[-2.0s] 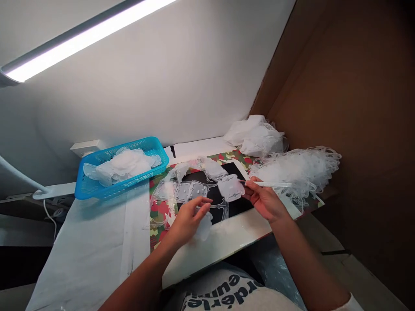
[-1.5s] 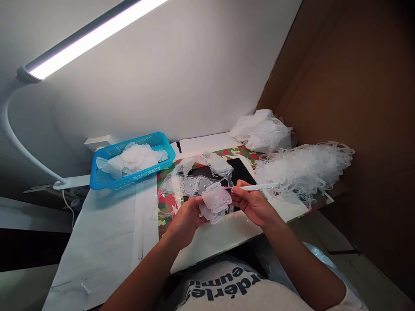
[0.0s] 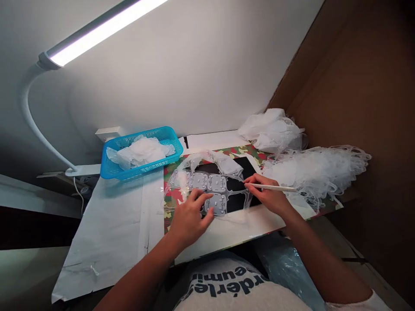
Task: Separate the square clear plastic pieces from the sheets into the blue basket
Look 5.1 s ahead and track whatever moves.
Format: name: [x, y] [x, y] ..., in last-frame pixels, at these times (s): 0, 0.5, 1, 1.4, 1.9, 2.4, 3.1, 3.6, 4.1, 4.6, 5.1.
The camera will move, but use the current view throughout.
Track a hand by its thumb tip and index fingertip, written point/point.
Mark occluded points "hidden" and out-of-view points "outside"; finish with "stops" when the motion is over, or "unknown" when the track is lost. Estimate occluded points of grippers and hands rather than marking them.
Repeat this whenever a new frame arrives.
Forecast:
white craft knife: [271, 187] [238, 188] [238, 193] [251, 172] [256, 183] [255, 188] [252, 190] [235, 168] [239, 181] [243, 201] [246, 205]
clear plastic die-cut sheet: [211, 183] [207, 180] [208, 180] [208, 181] [206, 174] [206, 174] [206, 174] [209, 182] [209, 179] stops
stack of square clear plastic pieces: hidden hidden hidden hidden [197, 222] [189, 228] [188, 228] [187, 211] hidden hidden hidden
square clear plastic piece: [217, 183] [217, 183] [212, 181] [222, 167] [218, 193] [214, 201] [212, 204] hidden hidden hidden hidden
left hand: [212, 208]/[215, 199] [219, 210]/[218, 199] [218, 211]/[217, 196] [216, 213]/[216, 197] [211, 192]/[216, 189] [202, 193]/[210, 200] [199, 191]/[212, 199] [195, 185]/[196, 194] [206, 198]/[209, 187] [215, 223]/[217, 207] [211, 223]/[216, 207]
right hand: [246, 185]/[248, 189] [220, 192]/[223, 195] [221, 194]/[225, 197] [233, 166]/[232, 169] [234, 185]/[242, 189] [233, 191]/[239, 194] [230, 194]/[236, 197] [213, 172]/[219, 175] [219, 184]/[223, 187] [224, 205]/[227, 207] [224, 207]/[227, 210]

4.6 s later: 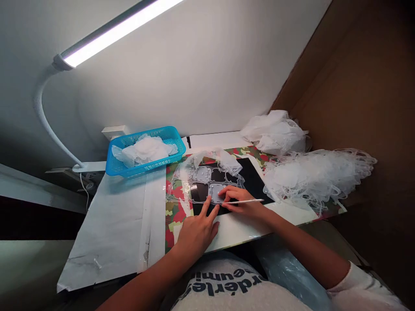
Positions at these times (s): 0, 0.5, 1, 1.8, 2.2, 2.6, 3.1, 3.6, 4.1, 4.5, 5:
white craft knife: [244, 201] [246, 205] [284, 158] [262, 178] [251, 180] [259, 181] [264, 178] [239, 186] [242, 192] [240, 190] [241, 187]
stack of square clear plastic pieces: hidden hidden hidden [206, 214] [206, 219] [200, 226] hidden hidden hidden hidden hidden
square clear plastic piece: [219, 194] [219, 194] [246, 159] [231, 200] [232, 199] [228, 202] hidden hidden hidden hidden hidden
left hand: [215, 222]/[218, 206] [212, 221]/[217, 206] [207, 224]/[216, 207] [227, 198]/[226, 198] [223, 198]/[227, 197] [218, 201]/[222, 200] [215, 201]/[209, 209] [208, 206]/[215, 195] stops
right hand: [224, 205]/[227, 206] [224, 206]/[228, 209] [257, 153]/[265, 160] [238, 180]/[241, 185] [231, 188]/[235, 191] [239, 188]/[244, 192] [239, 183]/[244, 187] [222, 192]/[227, 195] [223, 195]/[226, 198] [222, 194]/[227, 196] [224, 192]/[230, 194]

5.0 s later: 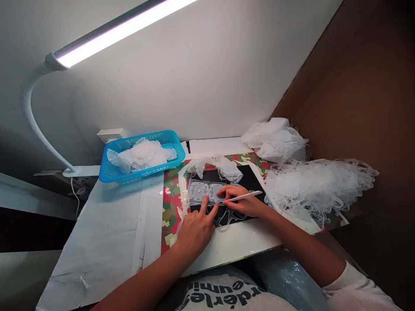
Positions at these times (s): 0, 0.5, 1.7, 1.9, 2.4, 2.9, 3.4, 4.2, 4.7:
white craft knife: [243, 197] [245, 180] [265, 207] [265, 207] [264, 209] [260, 210] [255, 202] [216, 201] [262, 170]
clear plastic die-cut sheet: [211, 186] [214, 188] [215, 185] [215, 185] [215, 185] [215, 185] [213, 190] [216, 186] [218, 193]
stack of square clear plastic pieces: hidden hidden [188, 258] [186, 257] [184, 257] [185, 257] [184, 229] hidden hidden
square clear plastic piece: [217, 193] [221, 176] [222, 223] [221, 223] [220, 226] [217, 227] hidden hidden hidden
square clear plastic piece: [198, 193] [198, 193] [198, 193] [198, 193] [198, 193] [198, 193] [198, 193] [199, 190] [228, 171]
left hand: [208, 220]/[217, 204] [206, 220]/[217, 205] [212, 225]/[218, 214] [210, 223]/[216, 214] [208, 219]/[214, 214] [206, 218]/[212, 214] [192, 208]/[189, 222] [194, 211]/[198, 201] [193, 212]/[198, 202]
right hand: [225, 202]/[231, 205] [229, 172]/[224, 172] [240, 209]/[245, 214] [239, 210]/[245, 214] [238, 212]/[241, 216] [235, 213]/[239, 217] [228, 206]/[231, 211] [203, 199]/[207, 204] [235, 166]/[238, 171]

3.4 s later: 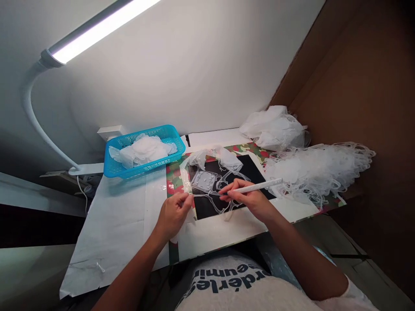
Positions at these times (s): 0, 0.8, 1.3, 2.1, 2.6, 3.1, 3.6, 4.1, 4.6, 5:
white craft knife: [254, 187] [217, 189] [261, 157] [261, 187] [260, 188] [257, 187] [258, 189] [257, 194] [298, 198] [242, 185]
clear plastic die-cut sheet: [214, 178] [217, 175] [219, 182] [214, 170] [214, 170] [214, 170] [214, 170] [216, 178] [218, 194] [212, 190]
stack of square clear plastic pieces: [188, 216] hidden hidden [197, 231] [197, 231] [197, 231] [183, 195] [147, 146] stops
square clear plastic piece: [204, 181] [200, 179] [227, 160] [220, 198] [219, 201] [219, 200] [190, 180] hidden hidden hidden
left hand: [195, 196]/[193, 209] [197, 200]/[201, 191] [197, 201]/[200, 192] [213, 204]/[215, 201] [210, 202]/[213, 201] [211, 203]/[211, 201] [188, 175]/[186, 181] [189, 157]/[189, 149] [195, 202]/[200, 202] [201, 171]/[196, 158]
right hand: [228, 191]/[232, 196] [205, 188]/[209, 193] [235, 155]/[237, 160] [237, 188]/[244, 193] [236, 189]/[242, 194] [234, 188]/[240, 193] [233, 188]/[237, 194] [233, 191]/[238, 197] [259, 198]/[261, 206] [226, 178]/[225, 181]

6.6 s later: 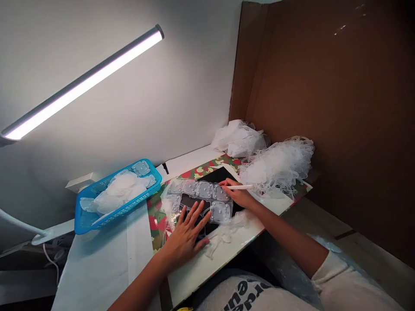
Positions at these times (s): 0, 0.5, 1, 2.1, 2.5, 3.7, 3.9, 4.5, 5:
white craft knife: [239, 187] [245, 194] [237, 215] [237, 220] [249, 207] [254, 187] [260, 189] [253, 201] [271, 205]
square clear plastic piece: [220, 212] [220, 212] [220, 212] [213, 204] [219, 193] [228, 217] [220, 217] [208, 209] [202, 221]
left hand: [208, 239]/[215, 217] [197, 244]/[201, 229] [216, 234]/[218, 220] [213, 235]/[218, 220] [212, 236]/[218, 220] [230, 216]/[231, 215] [219, 218]/[221, 210] [198, 205]/[209, 200] [178, 201]/[207, 193]
right hand: [223, 185]/[224, 189] [224, 198]/[228, 202] [220, 217]/[225, 220] [219, 217]/[220, 222] [231, 193]/[225, 193] [233, 185]/[237, 190] [236, 186]/[237, 190] [234, 205]/[239, 212] [242, 205]/[246, 212]

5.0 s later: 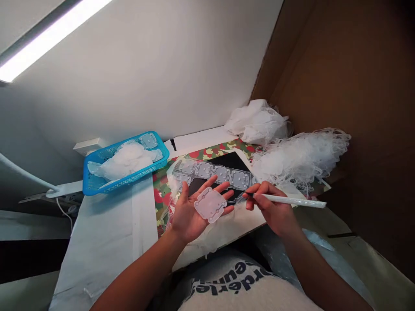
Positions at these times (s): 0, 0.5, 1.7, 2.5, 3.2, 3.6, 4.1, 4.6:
white craft knife: [290, 200] [290, 200] [286, 201] [261, 185] [261, 195] [311, 156] [281, 177] [271, 171]
square clear plastic piece: [239, 180] [239, 180] [239, 180] [239, 180] [239, 174] [268, 155] [243, 182] [239, 185]
left hand: [186, 179]/[216, 177] [186, 179]/[216, 175] [192, 180]/[221, 180] [232, 201]/[236, 189] [229, 200]/[237, 190] [227, 200]/[237, 191] [243, 168]/[243, 178] [242, 184]/[238, 184]
right hand: [255, 194]/[257, 202] [255, 190]/[259, 193] [253, 192]/[253, 194] [242, 186]/[246, 189] [243, 190]/[240, 193] [281, 149]/[284, 155] [255, 177]/[258, 181] [249, 175]/[252, 180]

